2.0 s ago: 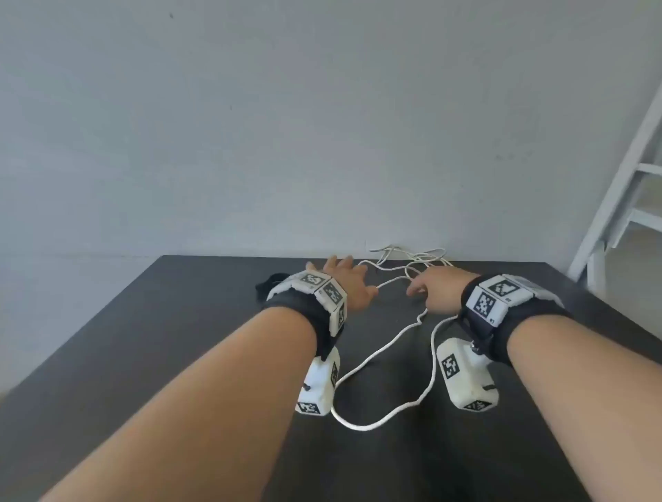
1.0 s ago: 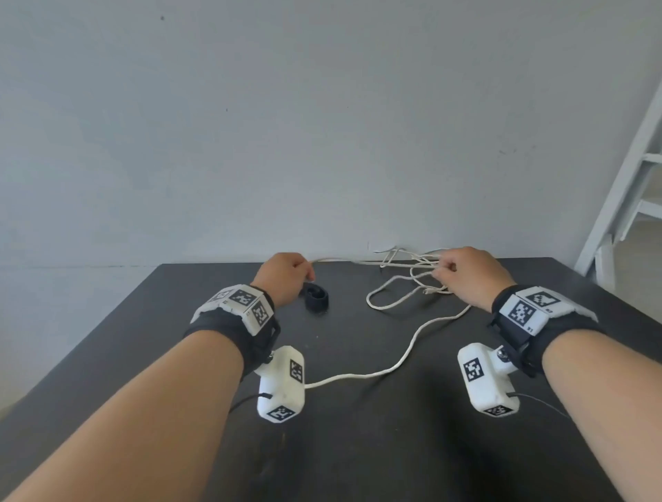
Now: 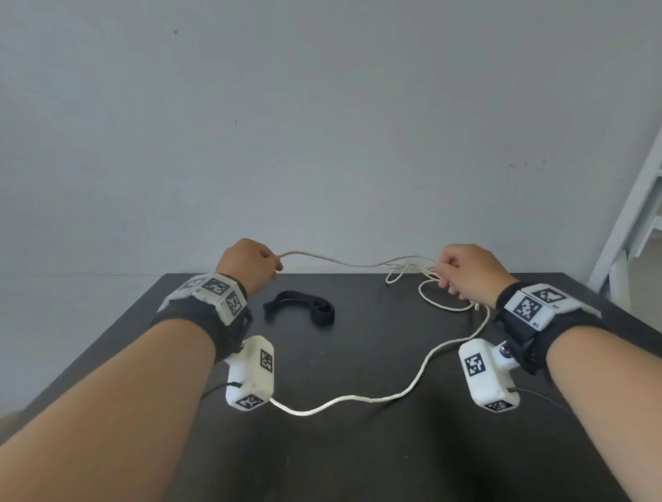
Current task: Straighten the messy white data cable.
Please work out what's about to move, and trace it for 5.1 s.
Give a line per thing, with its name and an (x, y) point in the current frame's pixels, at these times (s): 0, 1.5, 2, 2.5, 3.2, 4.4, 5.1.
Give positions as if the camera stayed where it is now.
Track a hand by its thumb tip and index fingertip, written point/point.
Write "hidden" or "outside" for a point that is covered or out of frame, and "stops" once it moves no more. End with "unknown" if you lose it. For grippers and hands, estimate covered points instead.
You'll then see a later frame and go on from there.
white data cable: (398, 266) (400, 245) (368, 253) (387, 244) (376, 254) (356, 270) (384, 254)
left hand: (275, 256)/(284, 267) (366, 231)/(373, 242) (270, 247)/(277, 254) (348, 237)/(356, 246) (356, 261)/(358, 265) (292, 283)/(298, 291) (385, 231)/(377, 214)
right hand: (436, 264)/(440, 274) (415, 255)/(416, 271) (444, 255)/(449, 274) (408, 241)/(420, 257) (388, 253)/(399, 265) (445, 256)/(437, 248) (402, 215)/(407, 238)

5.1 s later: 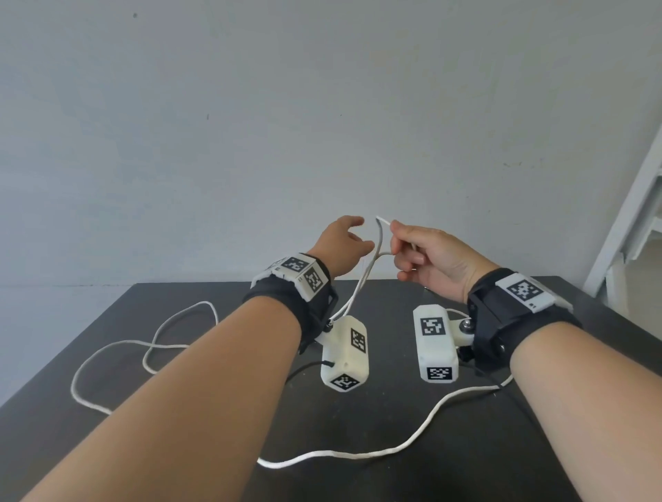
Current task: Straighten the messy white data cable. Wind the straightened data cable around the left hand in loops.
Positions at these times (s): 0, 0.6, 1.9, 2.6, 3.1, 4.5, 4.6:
white data cable: (370, 265) (374, 294) (371, 340) (378, 232) (351, 246) (356, 248) (355, 260)
left hand: (371, 239)/(363, 219) (353, 259)/(359, 270) (309, 283)/(317, 295) (342, 232)/(350, 257) (354, 217)/(362, 207) (351, 241)/(350, 268) (347, 238)/(347, 261)
right hand: (389, 221)/(395, 248) (426, 258)/(423, 274) (434, 270)/(430, 280) (408, 241)/(400, 254) (357, 260)/(345, 275) (363, 240)/(365, 243) (369, 240)/(367, 243)

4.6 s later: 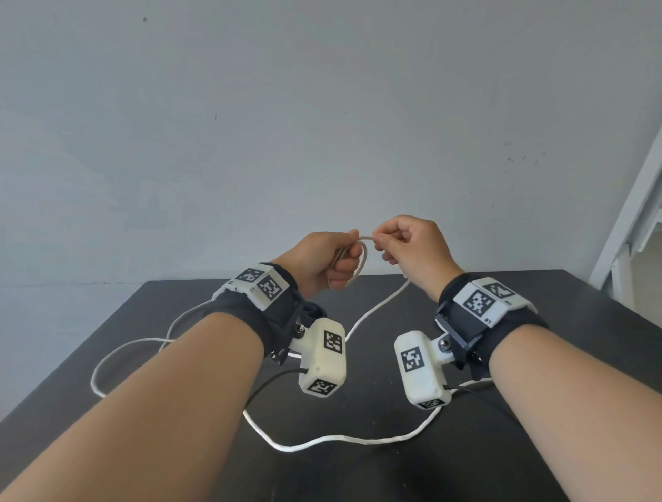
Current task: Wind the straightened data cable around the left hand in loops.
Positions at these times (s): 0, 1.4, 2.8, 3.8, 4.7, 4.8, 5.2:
white data cable: (362, 254) (332, 271) (352, 282) (354, 239) (332, 270) (333, 271) (335, 277)
left hand: (354, 232)/(355, 254) (329, 228)/(341, 218) (354, 241)/(351, 262) (363, 215)/(373, 204) (339, 237)/(349, 256) (340, 241)/(350, 262) (347, 241)/(362, 282)
right hand: (375, 234)/(373, 237) (348, 295)/(338, 299) (371, 226)/(361, 240) (346, 264)/(333, 272) (336, 276)/(347, 273) (338, 274)/(351, 268) (354, 251)/(361, 248)

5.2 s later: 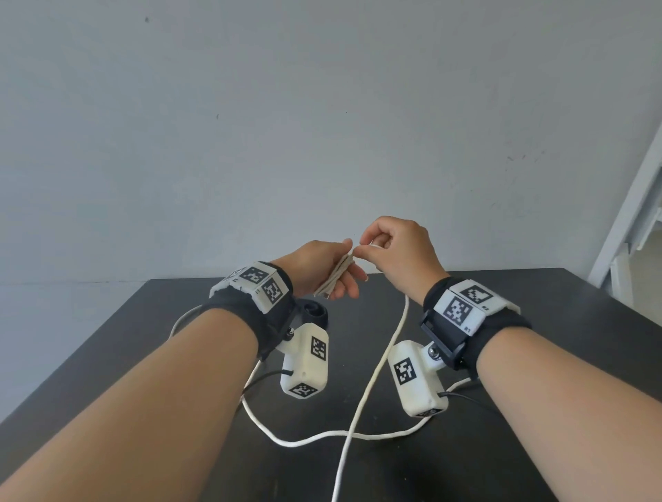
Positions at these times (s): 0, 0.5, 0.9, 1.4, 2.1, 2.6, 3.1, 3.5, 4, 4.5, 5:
white data cable: (336, 274) (345, 273) (344, 238) (328, 224) (330, 271) (332, 277) (341, 274) (346, 242) (329, 219) (318, 231) (325, 281)
left hand: (349, 239)/(364, 279) (353, 234)/(350, 259) (344, 208)/(368, 215) (334, 225)/(330, 209) (338, 242)/(344, 261) (349, 240)/(358, 288) (350, 229)/(343, 261) (341, 198)/(357, 221) (342, 206)/(343, 199) (330, 236)/(329, 226) (357, 250)/(350, 286)
right hand: (355, 249)/(362, 246) (362, 249)/(356, 259) (352, 262)/(344, 268) (335, 273)/(337, 284) (344, 256)/(345, 272) (361, 249)/(356, 256) (359, 234)/(362, 241) (346, 246)/(341, 255) (336, 277)/(325, 294) (340, 282)/(333, 284) (345, 265)/(353, 260)

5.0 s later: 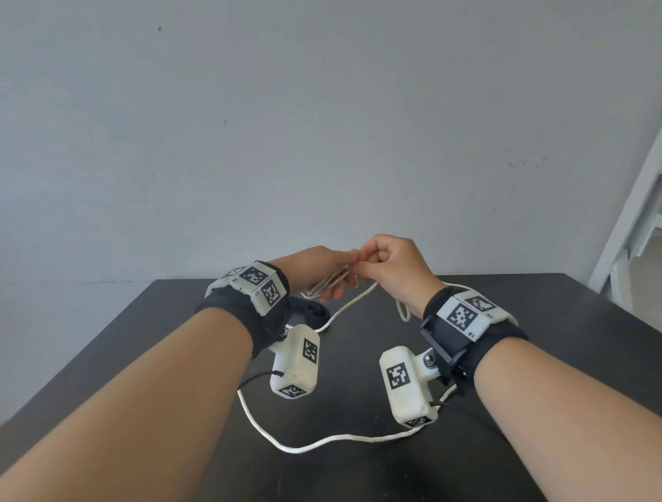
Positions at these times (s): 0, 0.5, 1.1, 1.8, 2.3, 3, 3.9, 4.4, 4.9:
white data cable: (329, 283) (351, 266) (350, 244) (352, 263) (344, 225) (347, 252) (342, 256) (337, 258) (352, 265)
left hand: (360, 252)/(353, 287) (334, 257)/(335, 272) (328, 235)/(333, 252) (358, 221)/(365, 238) (360, 213)/(361, 198) (337, 278)/(340, 270) (365, 264)/(363, 268) (339, 267)/(336, 281) (356, 236)/(349, 253)
right hand: (348, 267)/(356, 262) (365, 283)/(361, 278) (365, 280)/(371, 272) (357, 248)/(355, 278) (349, 291)/(340, 293) (347, 277)/(341, 291) (361, 289)/(352, 294) (366, 259)/(357, 271) (378, 231)/(375, 252)

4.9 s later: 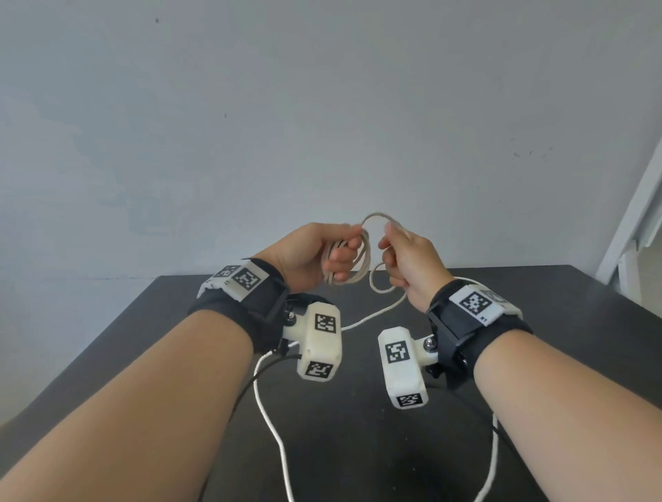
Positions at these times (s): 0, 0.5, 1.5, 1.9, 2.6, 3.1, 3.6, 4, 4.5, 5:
white data cable: (357, 259) (365, 228) (343, 276) (349, 275) (331, 280) (343, 250) (335, 226) (323, 241) (328, 287) (345, 283)
left hand: (361, 229)/(354, 246) (369, 200)/(390, 200) (335, 252)/(339, 263) (351, 274)/(343, 283) (351, 246)/(332, 273) (343, 216)/(352, 237) (344, 226)/(347, 213) (337, 268)/(329, 262) (345, 250)/(347, 292) (361, 235)/(352, 277)
right hand: (383, 224)/(381, 245) (349, 273)/(356, 294) (362, 281)/(352, 259) (362, 256)/(370, 245) (374, 227)/(377, 232) (352, 247)/(357, 272) (334, 279)/(329, 294) (334, 285)/(341, 290) (344, 268)/(358, 266) (367, 247)/(363, 257)

